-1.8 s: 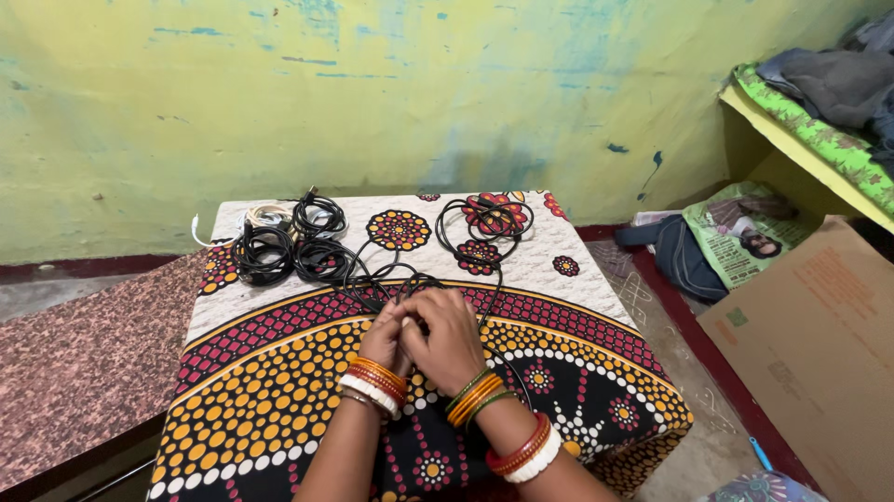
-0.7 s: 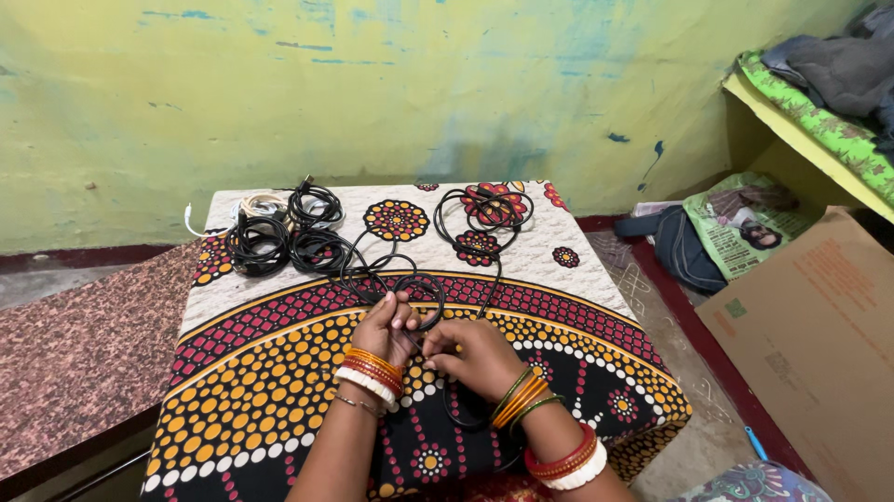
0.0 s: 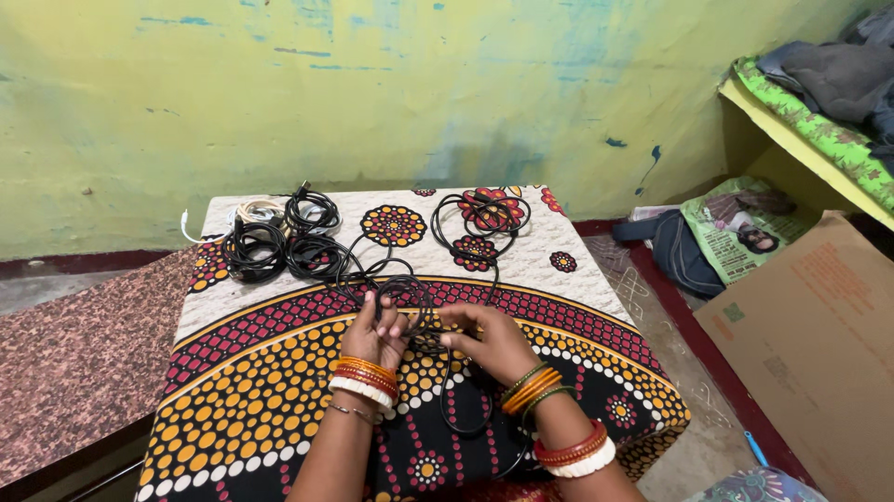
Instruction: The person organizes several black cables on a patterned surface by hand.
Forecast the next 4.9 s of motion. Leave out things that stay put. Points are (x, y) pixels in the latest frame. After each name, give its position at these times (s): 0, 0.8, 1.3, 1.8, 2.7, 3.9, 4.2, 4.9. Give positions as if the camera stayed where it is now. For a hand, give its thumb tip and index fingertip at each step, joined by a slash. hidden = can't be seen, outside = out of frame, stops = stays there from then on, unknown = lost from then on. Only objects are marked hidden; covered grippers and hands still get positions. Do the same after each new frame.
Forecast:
black USB cable wound into a small coil: (404, 304) (423, 316) (391, 287) (396, 288) (426, 289) (413, 308) (417, 310) (415, 316)
left hand: (365, 293)/(386, 303) (392, 290)/(406, 313) (354, 289)/(372, 295) (362, 292)/(380, 297) (409, 301)/(416, 296) (370, 289)/(398, 304) (387, 296)/(401, 306) (382, 295)/(400, 304)
right hand: (444, 342)/(443, 316) (441, 305)/(439, 291) (437, 328)/(428, 323) (466, 294)/(458, 292) (445, 297)/(452, 287) (437, 307)/(434, 298) (441, 305)/(436, 291) (433, 311)/(421, 294)

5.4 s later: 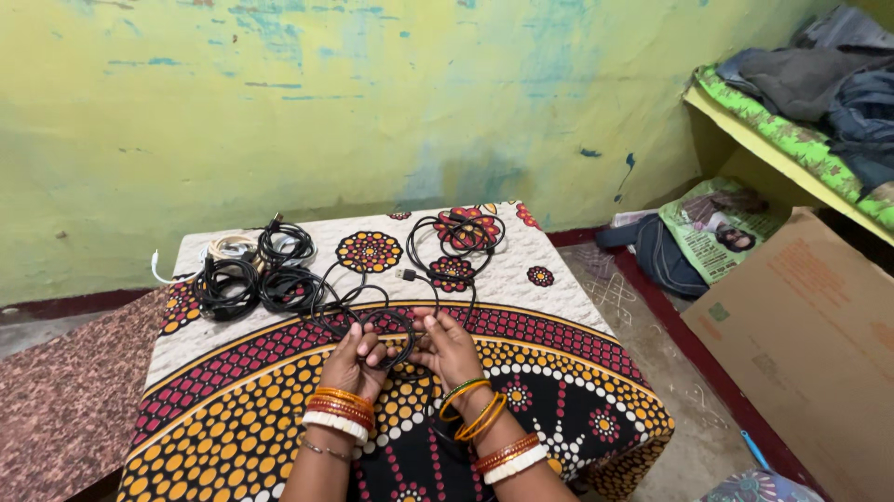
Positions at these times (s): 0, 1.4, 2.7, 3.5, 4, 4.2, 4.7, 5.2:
black USB cable wound into a small coil: (387, 336) (385, 348) (396, 335) (407, 339) (406, 343) (409, 351) (403, 351) (417, 293)
left hand: (354, 323)/(368, 328) (352, 318)/(367, 333) (393, 338)/(397, 324) (381, 324)/(397, 323) (383, 323)/(396, 335) (389, 326)/(400, 338) (397, 336)/(397, 326) (343, 331)/(326, 316)
right hand: (430, 319)/(416, 314) (417, 330)/(404, 326) (406, 322)/(410, 307) (422, 306)/(414, 294) (421, 310)/(406, 289) (415, 314)/(402, 310) (402, 329)/(408, 324) (427, 266)/(421, 262)

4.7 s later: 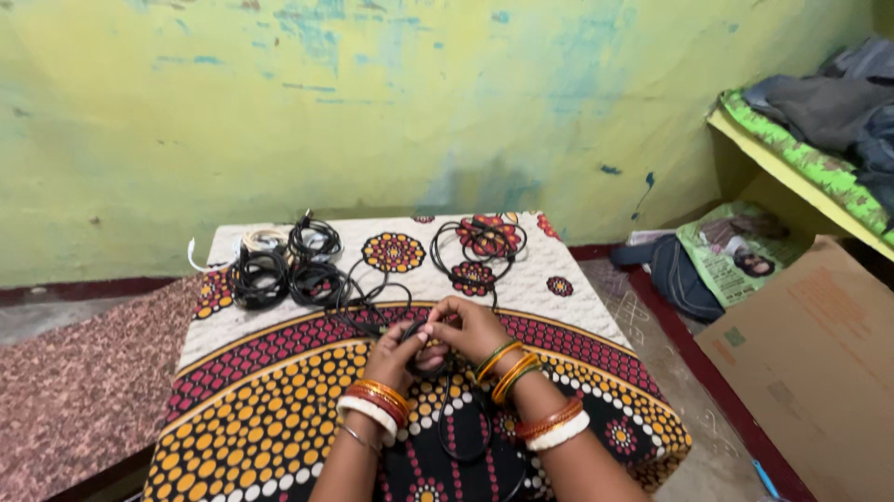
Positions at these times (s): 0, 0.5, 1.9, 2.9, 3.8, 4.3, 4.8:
black USB cable wound into a small coil: (427, 350) (444, 294) (290, 247) stops
black cable with a long plug: (370, 303) (370, 303) (337, 283) (409, 315) (412, 314) (402, 310) (388, 282)
left hand: (421, 334)/(421, 325) (373, 325)/(358, 310) (308, 298)/(253, 277) (337, 306)/(309, 267) (367, 309)/(374, 311) (347, 303)/(353, 298) (368, 306)/(372, 301)
right hand: (427, 328)/(433, 323) (455, 268)/(449, 264) (346, 309)/(353, 275) (469, 287)/(475, 281) (468, 297)/(465, 296) (449, 302)/(451, 301) (479, 298)/(479, 288)

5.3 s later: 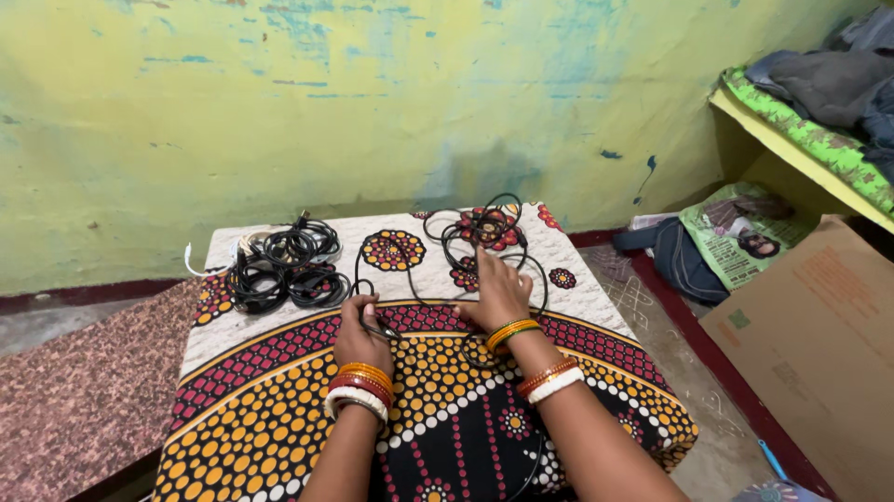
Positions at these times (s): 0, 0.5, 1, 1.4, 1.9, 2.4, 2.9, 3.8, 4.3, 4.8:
black cable with a long plug: (384, 286) (372, 301) (380, 313) (381, 304) (397, 301) (404, 302) (415, 303) (412, 309) (422, 323) (444, 325)
left hand: (367, 302)/(370, 300) (350, 305)/(365, 296) (358, 310)/(387, 311) (329, 306)/(352, 297) (341, 308)/(353, 314) (366, 323)/(330, 309) (385, 303)/(360, 275) (384, 322)/(405, 321) (425, 343)/(433, 325) (445, 371)/(456, 356)
right hand: (458, 307)/(478, 239) (423, 334)/(420, 306) (402, 352)/(405, 312) (444, 313)/(447, 307) (464, 303)/(455, 301) (459, 305)/(452, 307) (454, 308)/(443, 309) (457, 309)/(457, 300) (454, 312)/(449, 315) (448, 317)/(448, 320)

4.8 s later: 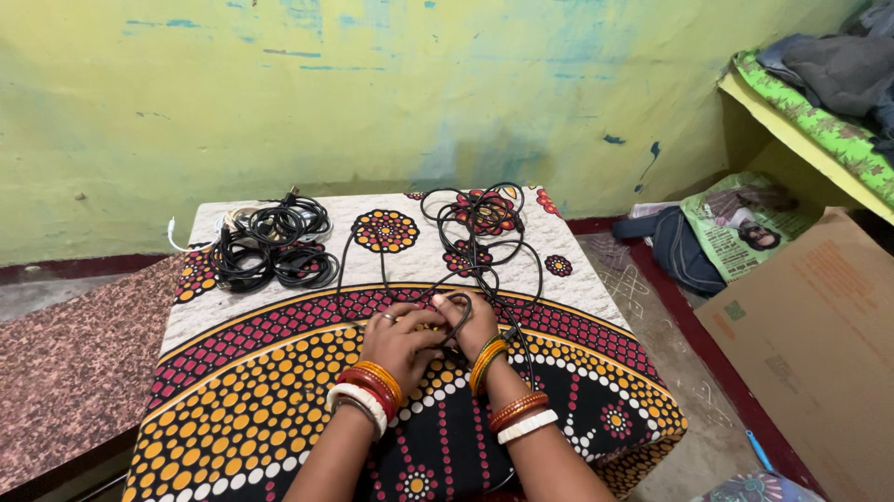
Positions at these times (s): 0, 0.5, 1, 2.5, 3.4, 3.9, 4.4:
black cable with a long plug: (433, 307) (401, 284) (401, 283) (446, 288) (405, 298) (398, 302) (445, 273)
left hand: (433, 353)/(444, 338) (390, 301)/(402, 302) (389, 300)/(394, 306) (403, 304)/(393, 292) (384, 294)/(393, 312) (412, 306)/(409, 310) (380, 302)/(390, 301)
right hand: (438, 298)/(439, 302) (422, 311)/(427, 304) (426, 306)/(422, 296) (502, 280)/(498, 272) (426, 310)/(432, 302) (424, 307)/(413, 283) (486, 248)/(481, 237)

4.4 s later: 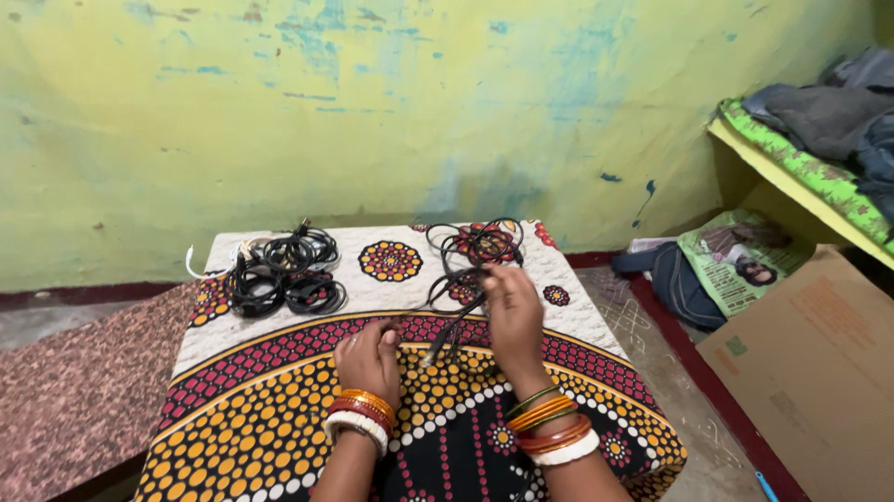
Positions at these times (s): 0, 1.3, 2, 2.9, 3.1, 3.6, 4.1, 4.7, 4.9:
black cable with a long plug: (450, 304) (462, 289) (425, 316) (420, 326) (422, 325) (417, 323) (404, 336) (405, 348) (408, 349)
left hand: (387, 331)/(396, 330) (394, 338)/(402, 327) (381, 325)/(366, 286) (387, 328)/(404, 323) (395, 349)/(407, 324) (406, 338)/(401, 325) (371, 322)/(382, 332) (388, 326)/(402, 332) (386, 321)/(403, 329)
right hand: (489, 280)/(484, 270) (508, 288)/(501, 283) (455, 316)/(446, 310) (449, 321)/(439, 315) (452, 320)/(442, 314) (445, 323)/(435, 318) (419, 342)/(420, 327) (426, 332)/(409, 342) (432, 332)/(414, 344)

